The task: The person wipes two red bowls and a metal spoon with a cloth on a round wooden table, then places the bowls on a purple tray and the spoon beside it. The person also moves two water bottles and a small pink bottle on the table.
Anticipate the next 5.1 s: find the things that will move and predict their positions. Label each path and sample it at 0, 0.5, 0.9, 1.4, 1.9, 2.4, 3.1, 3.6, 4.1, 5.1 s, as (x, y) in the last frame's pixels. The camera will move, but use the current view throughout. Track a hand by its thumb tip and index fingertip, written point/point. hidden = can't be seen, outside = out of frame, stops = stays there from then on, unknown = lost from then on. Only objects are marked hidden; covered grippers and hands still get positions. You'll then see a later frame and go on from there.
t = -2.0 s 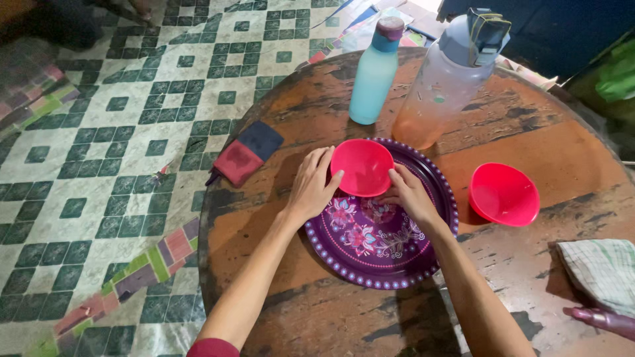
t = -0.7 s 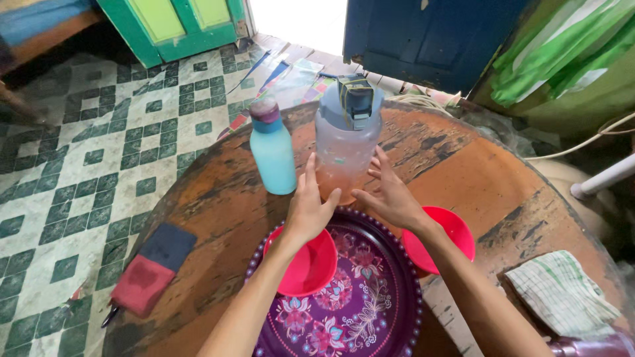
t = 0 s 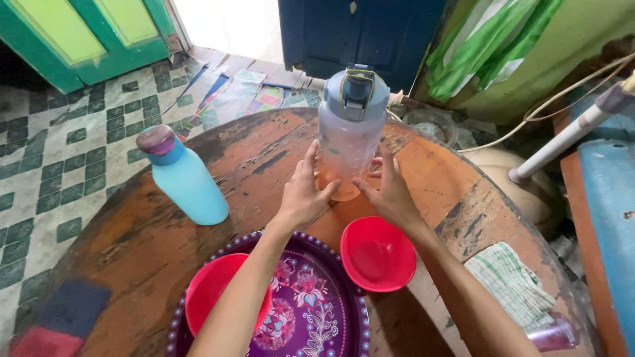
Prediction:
red plastic bowl: (378, 254) (378, 254) (388, 249) (438, 261) (441, 275) stops
light blue water bottle: (186, 179) (186, 179) (186, 179) (186, 179) (186, 179) (186, 179) (197, 168) (203, 161) stops
round purple floral tray: (270, 315) (270, 315) (270, 315) (270, 315) (270, 315) (270, 315) (270, 315) (270, 315) (270, 315) (290, 309)
left hand: (336, 185)/(312, 140) (338, 194)/(314, 160) (367, 213)/(356, 206) (425, 244)/(420, 233) (360, 248)/(358, 241) (218, 249)/(217, 246) (190, 208)/(175, 186) (192, 214)/(176, 193) (179, 270)/(188, 257) (207, 265)/(210, 263)
right hand: (354, 181)/(378, 138) (369, 200)/(386, 167) (405, 227)/(404, 221) (462, 248)/(462, 240) (405, 257)/(407, 236) (259, 263)/(261, 242) (204, 208)/(211, 171) (207, 209)/(219, 169) (247, 267)/(245, 236) (294, 274)/(297, 246)

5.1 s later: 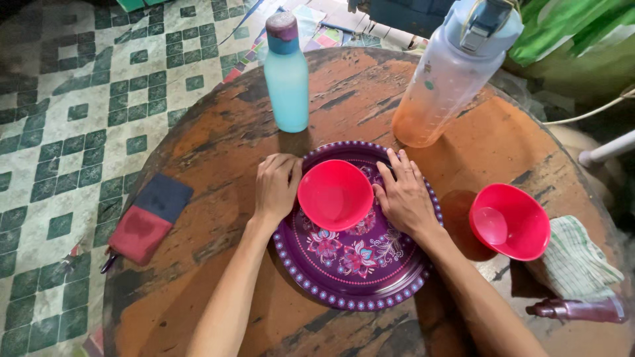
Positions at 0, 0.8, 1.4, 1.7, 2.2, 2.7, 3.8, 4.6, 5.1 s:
red plastic bowl: (335, 195) (335, 195) (321, 168) (308, 162) (305, 162) (313, 158) stops
round purple floral tray: (356, 225) (347, 200) (351, 196) stops
small pink spray bottle: (580, 309) (580, 309) (580, 309) (580, 309) (580, 309) (580, 309) (529, 290) (564, 294) (572, 272)
left hand: (299, 163)/(299, 164) (285, 145)/(288, 137) (282, 163)/(270, 147) (306, 197)/(268, 153) (301, 194)/(257, 146) (331, 207)/(303, 169) (588, 312)/(601, 283) (606, 290)/outside outside
right hand: (375, 187)/(381, 162) (362, 160)/(367, 137) (355, 178)/(350, 143) (321, 191)/(332, 146) (317, 197)/(336, 147) (366, 213)/(383, 171) (607, 311)/(614, 307) outside outside

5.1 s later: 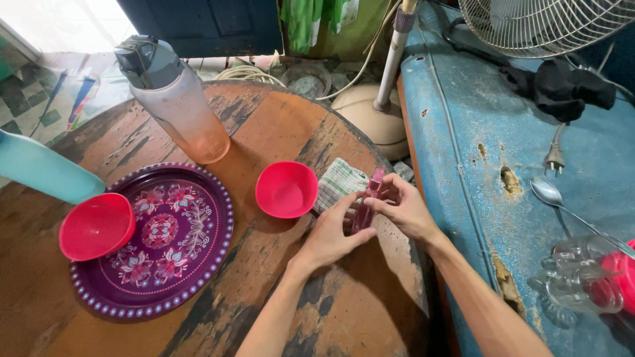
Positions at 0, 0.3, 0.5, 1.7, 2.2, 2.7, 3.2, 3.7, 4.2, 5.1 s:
red plastic bowl: (287, 189) (287, 189) (286, 184) (336, 188) (329, 183) (328, 184) (329, 206) (299, 202) (282, 203) (302, 196)
small pink spray bottle: (367, 201) (362, 208) (354, 207) (395, 195) (375, 199) (372, 207) (365, 201) (357, 206) (351, 229) (377, 194)
left hand: (371, 233)/(363, 196) (358, 224)/(355, 206) (316, 193)/(309, 181) (299, 188)/(300, 174) (292, 187)/(292, 172) (286, 192)/(294, 174) (284, 200)/(310, 205) (267, 222)/(265, 202) (286, 262)/(221, 232) (319, 249)/(263, 216)
right hand: (367, 201)/(373, 189) (359, 203)/(354, 192) (348, 203)/(344, 193) (390, 156)/(382, 190) (368, 170)/(370, 200) (366, 175)/(365, 204) (354, 187)/(370, 212) (348, 196)/(363, 220) (333, 212)/(342, 242) (357, 193)/(374, 207)

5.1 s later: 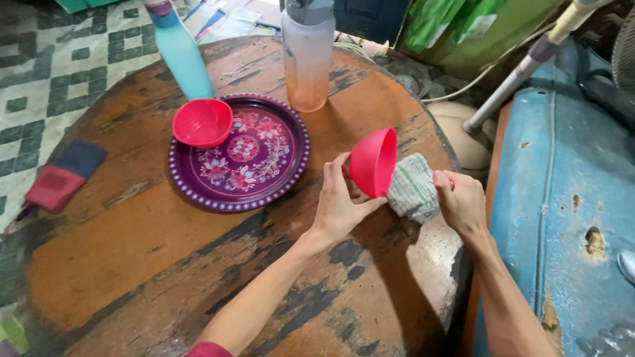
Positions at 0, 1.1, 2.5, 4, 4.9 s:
red plastic bowl: (374, 163) (359, 174) (350, 160) (261, 182) (254, 165)
green-and-white checked cloth: (413, 187) (413, 187) (409, 179) (254, 191) (232, 194)
small pink spray bottle: (447, 186) (404, 192) (384, 147) stops
left hand: (385, 200)/(350, 152) (329, 152)/(348, 156) (320, 150)/(327, 144) (242, 177)/(242, 162) (219, 156)/(238, 147)
right hand: (437, 171)/(443, 192) (405, 176)/(407, 209) (411, 178)/(444, 161) (268, 202)/(253, 193) (245, 200)/(231, 188)

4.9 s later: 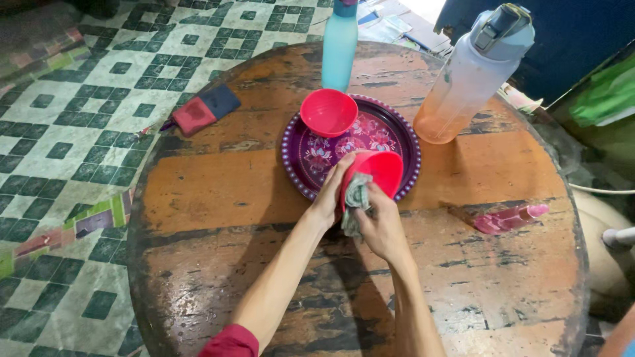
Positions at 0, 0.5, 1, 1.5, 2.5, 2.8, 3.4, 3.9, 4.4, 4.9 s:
green-and-white checked cloth: (356, 201) (368, 206) (385, 199) (381, 183) (390, 170) (375, 201) (418, 201) (390, 179) (377, 214) (393, 230)
left hand: (349, 157)/(367, 155) (367, 169)/(373, 160) (367, 184)/(373, 152) (364, 166)/(371, 155) (349, 152)/(361, 148) (369, 171)/(374, 153) (376, 196)/(376, 155) (364, 165)/(375, 159) (371, 184)/(378, 158) (380, 179)/(389, 168)
right hand: (354, 209)/(349, 192) (363, 214)/(356, 203) (397, 189)/(386, 176) (362, 214)/(353, 190) (385, 200)/(384, 173) (370, 208)/(366, 191) (438, 189)/(423, 173) (368, 203)/(371, 180) (389, 190)/(381, 178) (369, 217)/(367, 205)

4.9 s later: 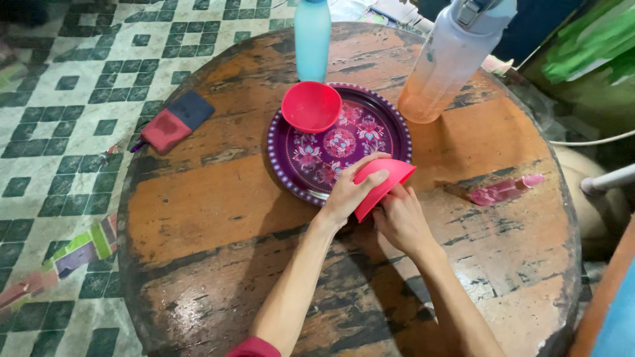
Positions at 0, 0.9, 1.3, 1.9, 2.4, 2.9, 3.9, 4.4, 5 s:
red plastic bowl: (382, 182) (432, 211) (437, 207) (442, 216) (441, 217) (437, 226) (432, 225) (429, 213) (443, 222)
green-and-white checked cloth: (403, 220) (436, 246) (530, 243) (446, 235) (433, 258) (438, 254) (448, 247) (456, 236) (481, 260)
left hand: (385, 173)/(391, 158) (430, 213)/(444, 185) (415, 170)/(444, 184) (443, 228)/(454, 192) (443, 241)/(452, 192) (454, 237)/(450, 200) (446, 213)/(452, 205) (440, 206)/(445, 196) (440, 242)/(454, 197)
right hand: (376, 210)/(372, 198) (453, 221)/(440, 213) (517, 251)/(526, 239) (429, 230)/(424, 230) (431, 257)/(433, 242) (418, 260)/(407, 258) (417, 274)/(408, 243) (413, 262)/(411, 230) (504, 263)/(497, 250)

